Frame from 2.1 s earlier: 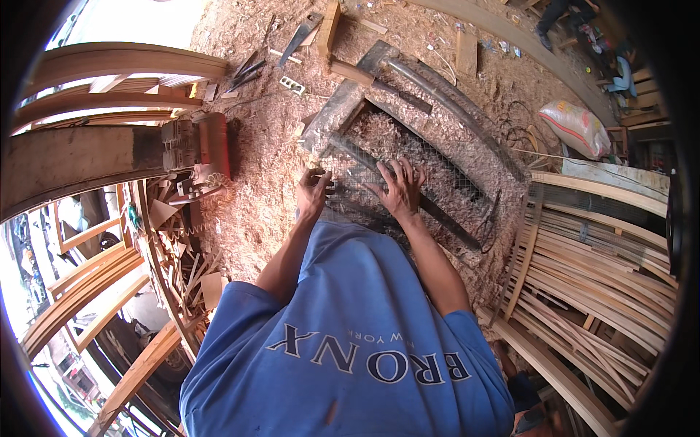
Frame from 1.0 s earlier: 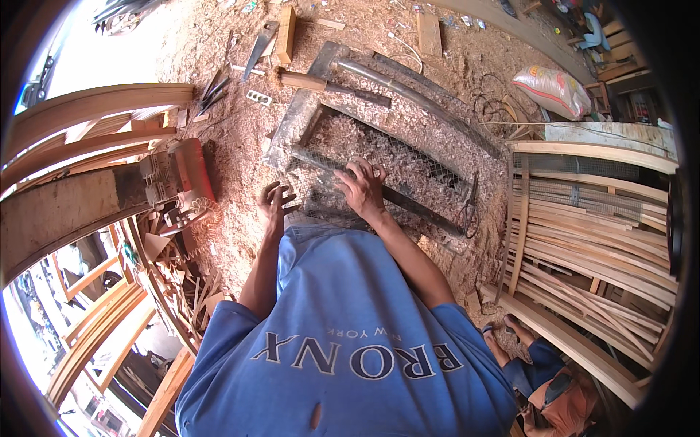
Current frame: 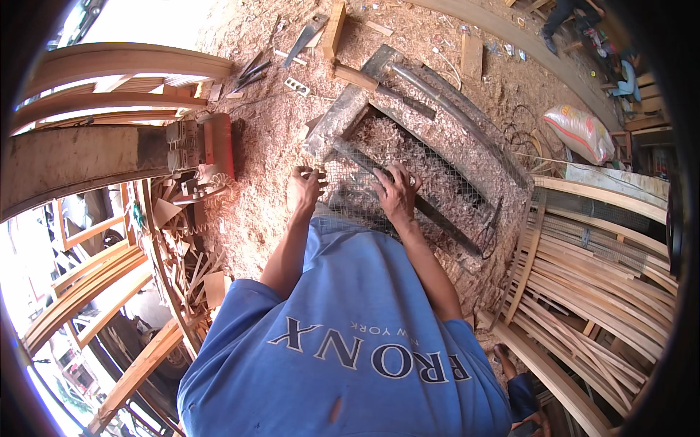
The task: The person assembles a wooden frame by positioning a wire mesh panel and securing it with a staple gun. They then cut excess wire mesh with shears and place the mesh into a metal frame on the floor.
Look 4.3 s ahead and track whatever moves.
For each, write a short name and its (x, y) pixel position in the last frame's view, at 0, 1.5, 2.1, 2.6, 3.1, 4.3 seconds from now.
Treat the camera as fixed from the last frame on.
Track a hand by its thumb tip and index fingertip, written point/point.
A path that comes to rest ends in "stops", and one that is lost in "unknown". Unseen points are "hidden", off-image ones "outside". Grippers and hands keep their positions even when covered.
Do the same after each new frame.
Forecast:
wire mesh panel: (409, 164) (423, 182) (418, 178) (417, 177) (406, 177) (407, 172)
left hand: (317, 168)/(311, 169) (381, 197)/(378, 161) unknown
right hand: (373, 184)/(376, 171) (413, 195)/(407, 185) (405, 227)/(401, 222) (407, 222)/(403, 219) stops

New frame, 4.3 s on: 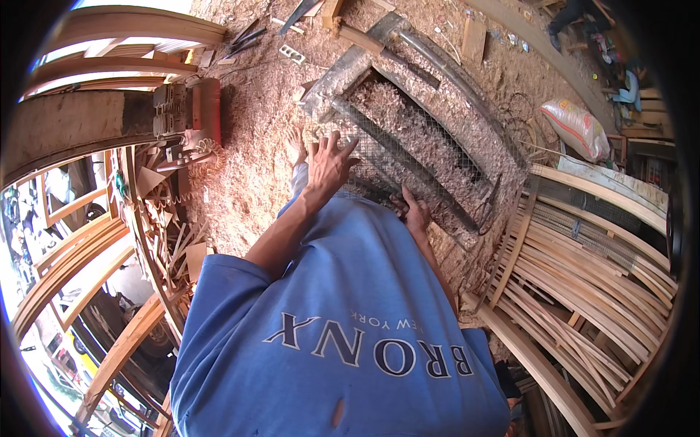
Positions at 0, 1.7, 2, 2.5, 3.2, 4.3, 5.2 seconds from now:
wire mesh panel: (407, 139) (411, 143) (415, 143) (416, 146) (416, 146) (419, 143) (435, 146)
left hand: (357, 161)/(357, 138) (351, 161)/(355, 143) (349, 157)/(354, 139) (348, 155)/(353, 139) (349, 156)/(352, 140) (350, 154)/(347, 129) (431, 50)/(423, 34)
right hand: (405, 189)/(403, 188) (403, 193)/(401, 196) (402, 189)/(399, 192) (410, 190)/(402, 192) (406, 192)/(401, 192) (408, 192)/(400, 195) (402, 205)/(396, 205)

